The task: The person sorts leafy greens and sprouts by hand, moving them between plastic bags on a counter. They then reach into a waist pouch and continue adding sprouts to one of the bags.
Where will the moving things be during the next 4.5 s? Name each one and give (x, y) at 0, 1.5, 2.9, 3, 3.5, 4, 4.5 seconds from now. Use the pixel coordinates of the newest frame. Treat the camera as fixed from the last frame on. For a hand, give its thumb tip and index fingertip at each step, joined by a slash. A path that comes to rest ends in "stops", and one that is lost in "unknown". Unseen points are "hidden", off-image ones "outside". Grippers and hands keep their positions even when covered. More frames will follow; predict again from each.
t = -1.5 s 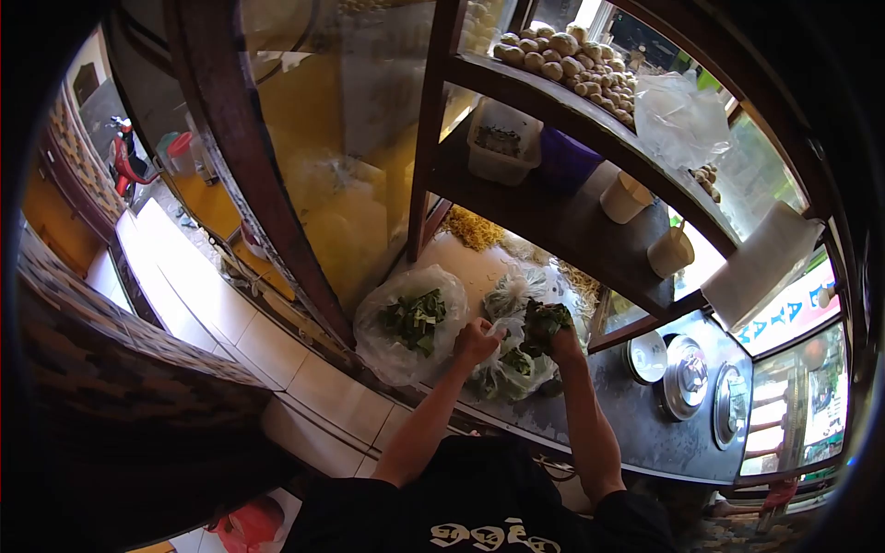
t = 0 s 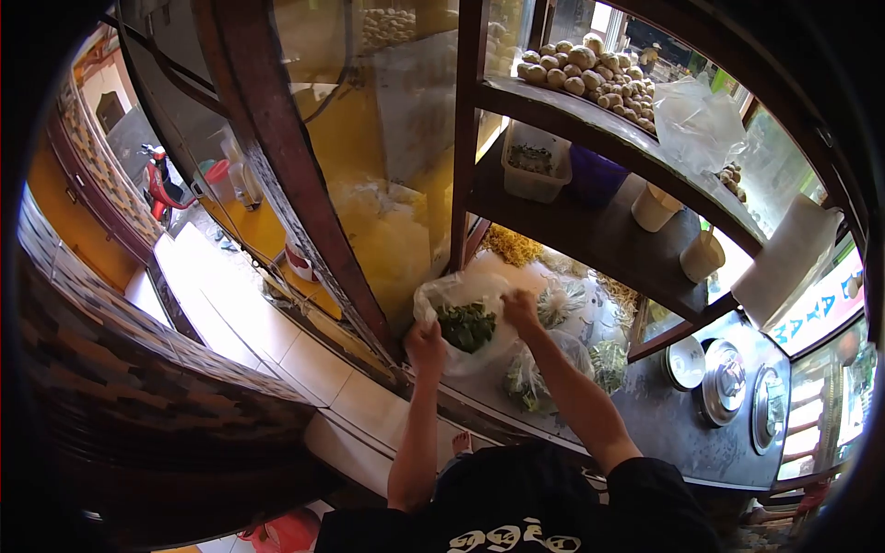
small open plastic bag of chopped greens: (542, 373) (546, 387) (548, 386) (545, 387) (554, 388) (562, 380) (564, 375)
left hand: (440, 321)/(430, 322) (530, 363)/(528, 353) (529, 378)/(529, 369) (530, 379)/(529, 371) (539, 375)/(538, 370) (548, 360)/(543, 360) (551, 347)/(546, 348)
right hand: (501, 296)/(505, 295) (555, 413)/(560, 401) (555, 407)/(547, 383) (544, 409)/(538, 384) (556, 402)/(552, 386) (572, 387)/(567, 360) (573, 379)/(575, 355)

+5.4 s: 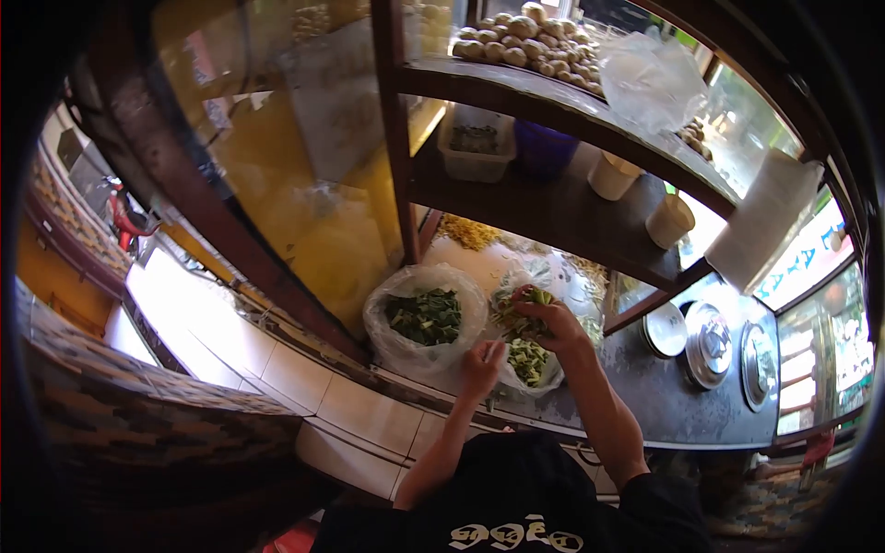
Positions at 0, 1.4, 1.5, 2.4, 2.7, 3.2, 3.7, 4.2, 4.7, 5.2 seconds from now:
handful of chopped green stalks: (524, 311) (418, 306) (419, 305) hidden hidden hidden hidden hidden hidden hidden
left hand: (502, 345)/(499, 349) (509, 388)/(499, 362) (506, 387)/(496, 362) (489, 352)/(490, 347) (495, 362)/(491, 356) (496, 389)/(488, 375) (483, 369)/(482, 367) (481, 371)/(482, 370) (479, 375)/(471, 379) (501, 369)/(487, 376)
right hand: (518, 311)/(517, 301) (418, 325)/(409, 317) (417, 324)/(409, 317) (526, 360)/(527, 351) (506, 343)/(512, 341) (407, 321)/(393, 311) (460, 298)/(457, 294) (526, 372)/(519, 366) (518, 376)/(513, 371) (547, 383)/(545, 378)

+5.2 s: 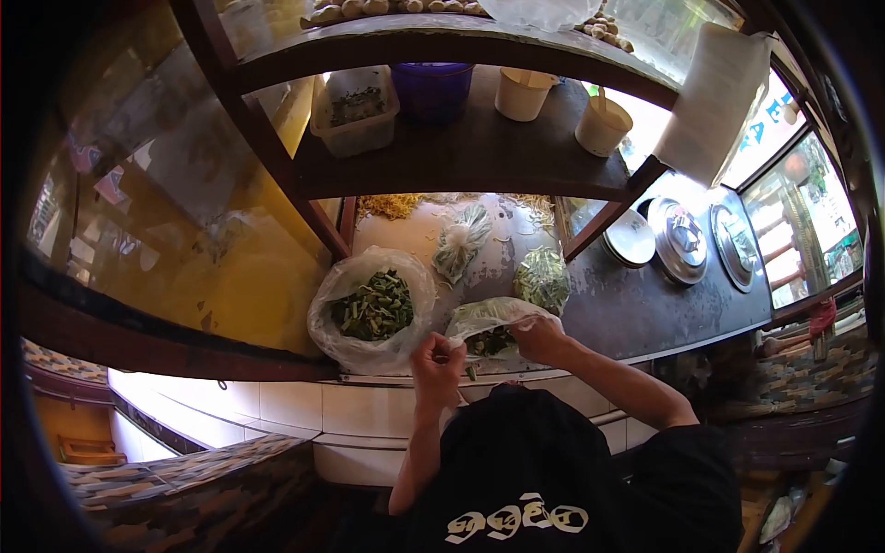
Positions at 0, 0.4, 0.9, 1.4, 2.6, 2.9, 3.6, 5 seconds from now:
small open plastic bag of chopped greens: (495, 333) (490, 330) (485, 329) (486, 333) (485, 327) (491, 328) (492, 325) (488, 317)
handful of green leaves: hidden hidden hidden hidden hidden hidden (494, 320) (363, 301)
left hand: (463, 343)/(451, 355) (468, 353)/(456, 359) (460, 355)/(449, 363) (452, 349)/(444, 357) (450, 347)/(442, 351) (463, 353)/(452, 354) (457, 329)/(446, 320) (358, 319)/(359, 320)
right hand: (520, 336)/(517, 330) (505, 334)/(494, 322) (481, 353)/(470, 347) (470, 333)/(474, 318) (488, 330)/(479, 317) (504, 339)/(494, 323) (494, 334)/(483, 314) (362, 295)/(361, 292)

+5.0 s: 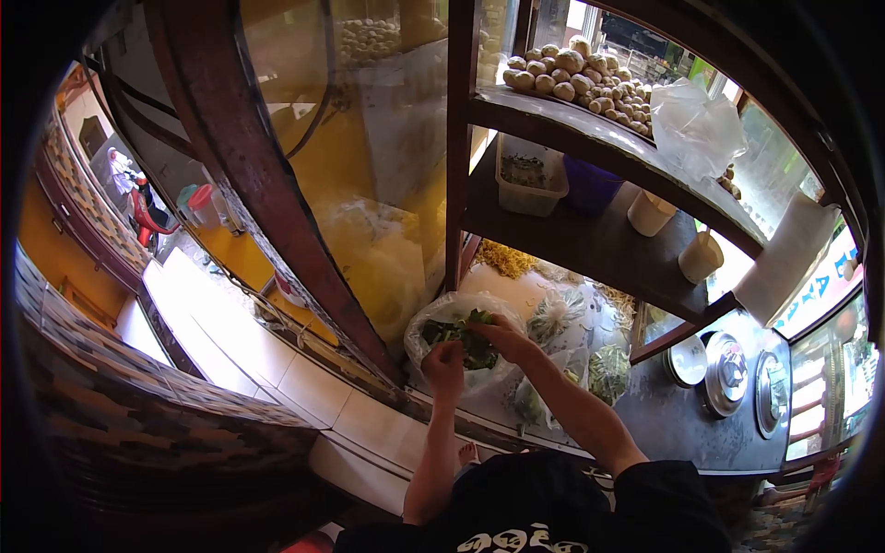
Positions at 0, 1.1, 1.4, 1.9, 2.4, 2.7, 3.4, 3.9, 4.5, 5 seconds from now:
left hand: (458, 344)/(456, 346) (461, 322)/(464, 316) (462, 331)/(461, 325) (453, 319)/(448, 319) (476, 343)/(480, 359) (564, 373)/(560, 375) (591, 347)/(589, 350) (602, 346)/(605, 354) (606, 356)/(606, 364) (641, 364)/(627, 382)
right hand: (470, 326)/(468, 323) (486, 338)/(483, 331) (488, 341)/(487, 337) (486, 340)/(485, 332) (523, 347)/(515, 348) (561, 371)/(561, 373) (613, 356)/(605, 355) (618, 370)/(614, 367) (614, 367)/(611, 363) (650, 408)/(647, 408)

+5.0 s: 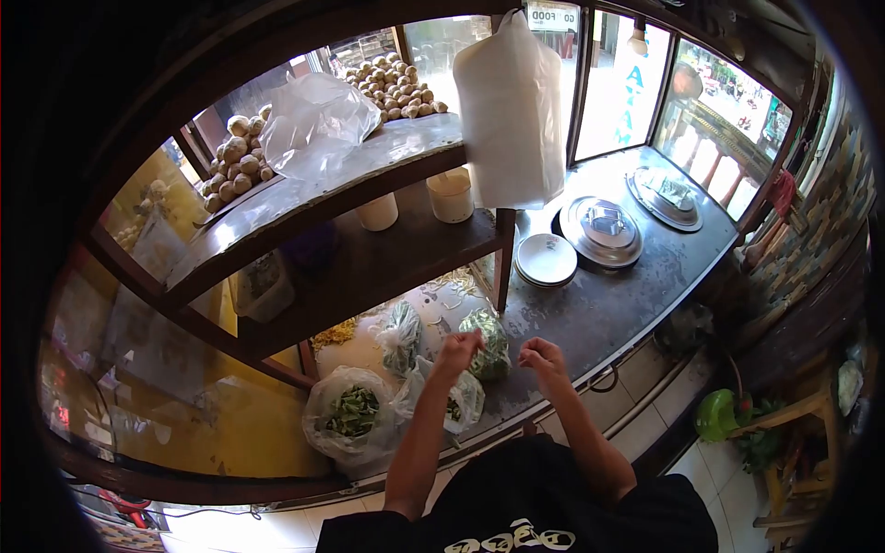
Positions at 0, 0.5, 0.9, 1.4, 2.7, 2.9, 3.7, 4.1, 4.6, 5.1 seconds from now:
small open plastic bag of chopped greens: (454, 401) (454, 401) (454, 401) (440, 399) (458, 401) (452, 405) (449, 403) (446, 406) (443, 395) (535, 372)
left hand: (478, 327)/(481, 350) (508, 331)/(511, 356) (456, 333)/(446, 305) (415, 424)/(402, 413) (426, 420)/(422, 429) (420, 421)/(420, 429) (412, 427)/(417, 439) (406, 424)/(411, 430) (404, 398)/(405, 402) (454, 439)/(445, 444)
right hand: (523, 350)/(521, 352) (516, 342)/(512, 340) (689, 371)/(700, 369) (444, 425)/(436, 421) (462, 401)/(459, 396) (436, 403)/(431, 392) (458, 416)/(451, 409) (437, 406)/(450, 399) (452, 400)/(439, 352) (554, 363)/(545, 357)

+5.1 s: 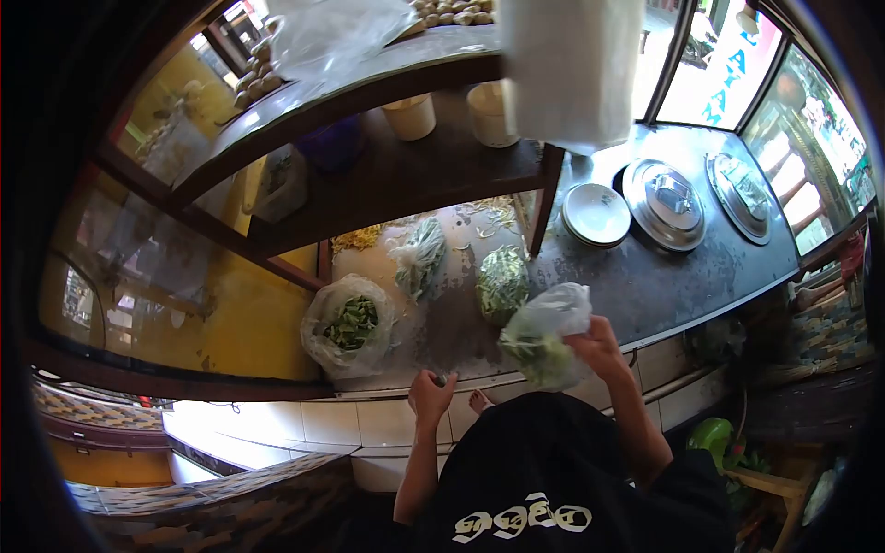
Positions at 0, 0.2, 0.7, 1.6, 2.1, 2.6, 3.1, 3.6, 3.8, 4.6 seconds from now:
small open plastic bag of chopped greens: (545, 336) (629, 341) (668, 411) (759, 337) hidden hidden hidden hidden hidden hidden
knotted plastic bag packed with chopped greens: (503, 283) (503, 283) (503, 283) (503, 283) (503, 283) (487, 273) (488, 327) (489, 332) (489, 333) (485, 324)
left hand: (444, 378)/(434, 379) (447, 372)/(439, 376) (367, 330)/(346, 325) (385, 373)/(365, 367) (325, 344)/(313, 359) (320, 370)/(318, 364) (478, 342)/(475, 326) (501, 342)/(491, 328) (504, 352)/(495, 340) (510, 335)/(505, 334)
right hand: (565, 336)/(558, 326) (645, 350)/(642, 340) (681, 407)/(682, 403) (747, 354)/(750, 353) (619, 311)/(616, 302) (496, 293)/(508, 279) (505, 339)/(502, 326) (506, 319)/(506, 313) (508, 345)/(506, 337) (514, 307)/(510, 309)

